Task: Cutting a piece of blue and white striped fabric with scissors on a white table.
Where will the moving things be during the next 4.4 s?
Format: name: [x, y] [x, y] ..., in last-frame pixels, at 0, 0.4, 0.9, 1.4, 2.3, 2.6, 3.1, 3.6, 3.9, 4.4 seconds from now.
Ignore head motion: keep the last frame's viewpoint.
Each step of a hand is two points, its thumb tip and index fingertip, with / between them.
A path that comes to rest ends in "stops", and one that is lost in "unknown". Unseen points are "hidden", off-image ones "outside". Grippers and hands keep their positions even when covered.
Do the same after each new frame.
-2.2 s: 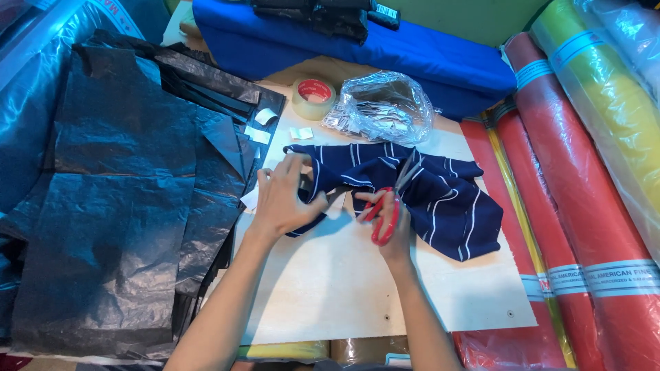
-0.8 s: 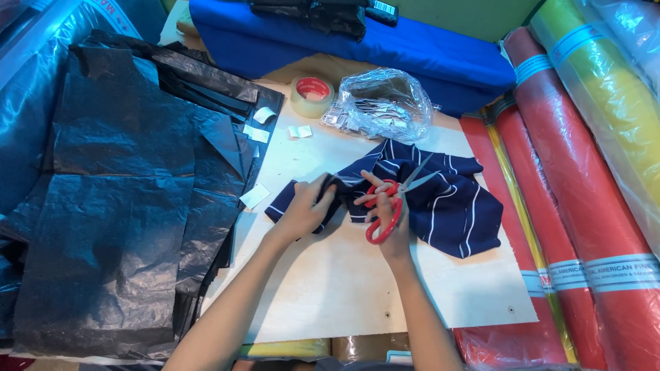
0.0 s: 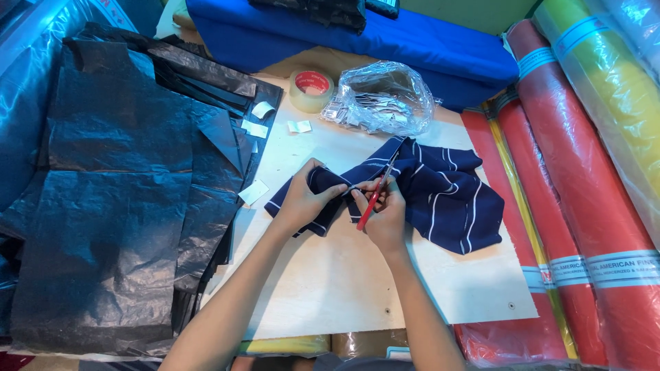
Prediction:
red-handled scissors: [378, 189] [379, 189] [378, 192] [383, 191] [369, 197] [369, 196] [377, 194] [390, 193] [373, 196] [358, 214]
left hand: [345, 187]/[331, 179] [343, 187]/[331, 180] [341, 186]/[341, 185] [333, 177]/[341, 182] [339, 183]/[299, 139] [304, 180]/[327, 164] [353, 212]/[346, 167] [329, 182]/[321, 156] [298, 159]/[309, 146] [323, 168]/[313, 144]
right hand: [352, 194]/[367, 188] [352, 194]/[368, 187] [351, 193]/[366, 190] [356, 190]/[372, 188] [350, 199]/[362, 194] [347, 199]/[359, 194] [355, 191]/[370, 192] [366, 184]/[375, 186] [355, 189]/[354, 195] [354, 201]/[347, 228]

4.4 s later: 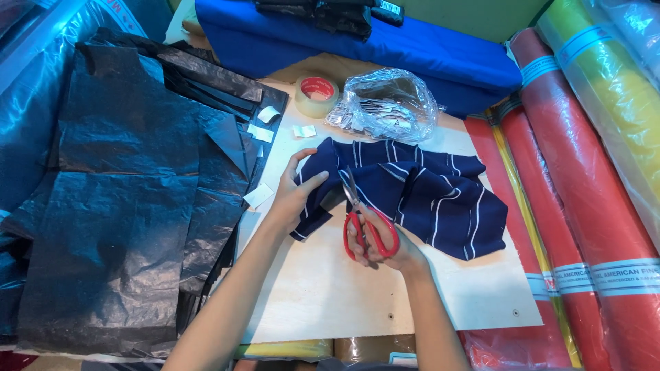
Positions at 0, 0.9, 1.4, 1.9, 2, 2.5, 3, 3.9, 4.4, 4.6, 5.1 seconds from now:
left hand: [329, 173]/[319, 149] [322, 170]/[309, 147] [330, 180]/[316, 151] [333, 184]/[320, 151] [334, 184]/[321, 152] [332, 187]/[319, 155] [333, 187]/[319, 156] [317, 180]/[324, 152] [326, 173]/[320, 155] [328, 173]/[322, 156] [340, 187]/[333, 164]

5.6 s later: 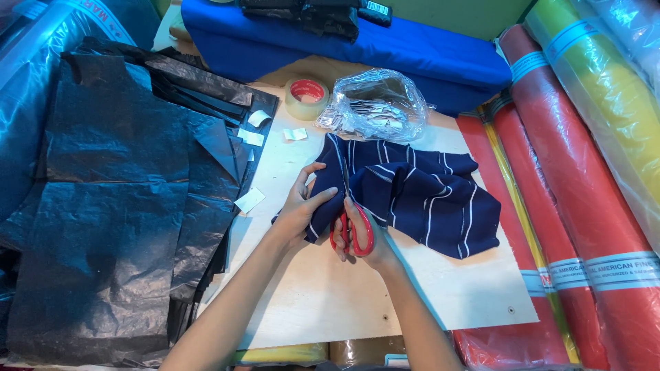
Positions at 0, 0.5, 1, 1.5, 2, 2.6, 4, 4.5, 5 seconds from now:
left hand: [333, 191]/[325, 167] [331, 190]/[324, 167] [329, 191]/[324, 168] [316, 174]/[307, 162] [324, 173]/[319, 171] [313, 170]/[308, 163] [322, 176]/[319, 167] [321, 180]/[318, 169] [326, 184]/[323, 172]

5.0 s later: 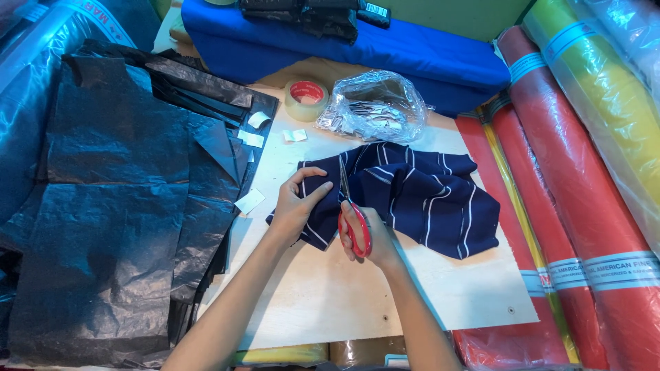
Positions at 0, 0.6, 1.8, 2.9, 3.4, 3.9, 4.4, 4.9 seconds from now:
red-handled scissors: [352, 213] [353, 212] [377, 186] [363, 174] [367, 189] [376, 202] [370, 195] [358, 209]
left hand: [326, 185]/[323, 173] [330, 189]/[327, 177] [323, 187]/[302, 154] [333, 202]/[347, 180] [328, 195]/[333, 168] [329, 192]/[330, 166] [326, 189]/[326, 158] [323, 192]/[325, 160]
right hand: [343, 202]/[342, 231] [344, 199]/[343, 231] [374, 189]/[384, 184] [363, 196]/[359, 180] [377, 196]/[378, 194] [374, 217]/[389, 197] [367, 199]/[376, 188] [353, 202]/[349, 216]

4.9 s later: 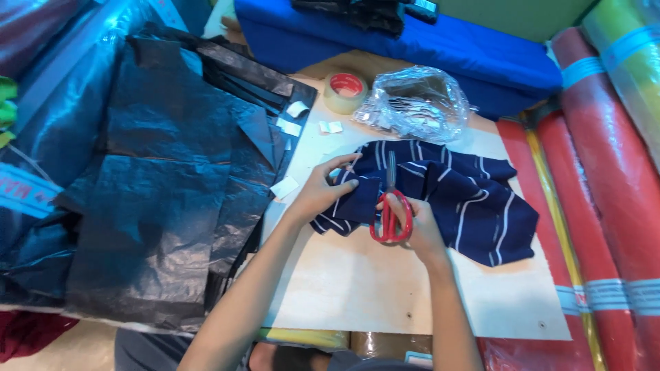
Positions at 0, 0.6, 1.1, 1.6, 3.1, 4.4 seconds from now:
red-handled scissors: [391, 204] [387, 210] [389, 220] [384, 221] [411, 186] hidden
navy fabric with white stripes: [427, 192] [427, 192] [428, 192] [427, 193] [442, 184] [417, 183]
left hand: [359, 184]/[364, 152] [356, 186]/[363, 150] [356, 194]/[371, 163] [358, 199]/[373, 166] [376, 189]/[377, 165] [352, 170]/[356, 160]
right hand: [386, 197]/[381, 210] [377, 214]/[383, 210] [381, 223]/[384, 224] [377, 226]/[377, 223] [403, 187]/[411, 177] [376, 165]/[379, 176]

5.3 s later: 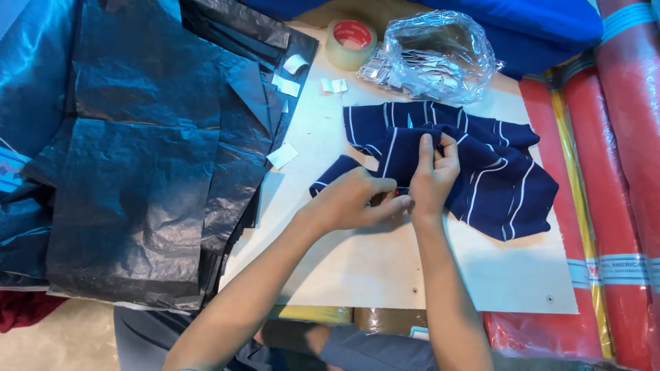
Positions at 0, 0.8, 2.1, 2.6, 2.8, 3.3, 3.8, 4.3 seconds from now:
navy fabric with white stripes: [449, 163] [443, 158] [433, 153] [434, 152] [434, 152] [433, 150] [436, 152] [438, 160]
left hand: [405, 200]/[382, 210] [364, 126]/[354, 108] [341, 125]/[325, 93] [336, 122]/[311, 85] [341, 124]/[316, 81] [334, 119]/[310, 84] [361, 136]/[330, 86] [361, 135]/[356, 97]
right hand: [430, 137]/[431, 136] [410, 151]/[408, 140] [371, 165]/[377, 143] [368, 175]/[369, 162] [347, 183]/[344, 162] [370, 164]/[361, 148] [395, 148]/[390, 149] [386, 157]/[396, 162]

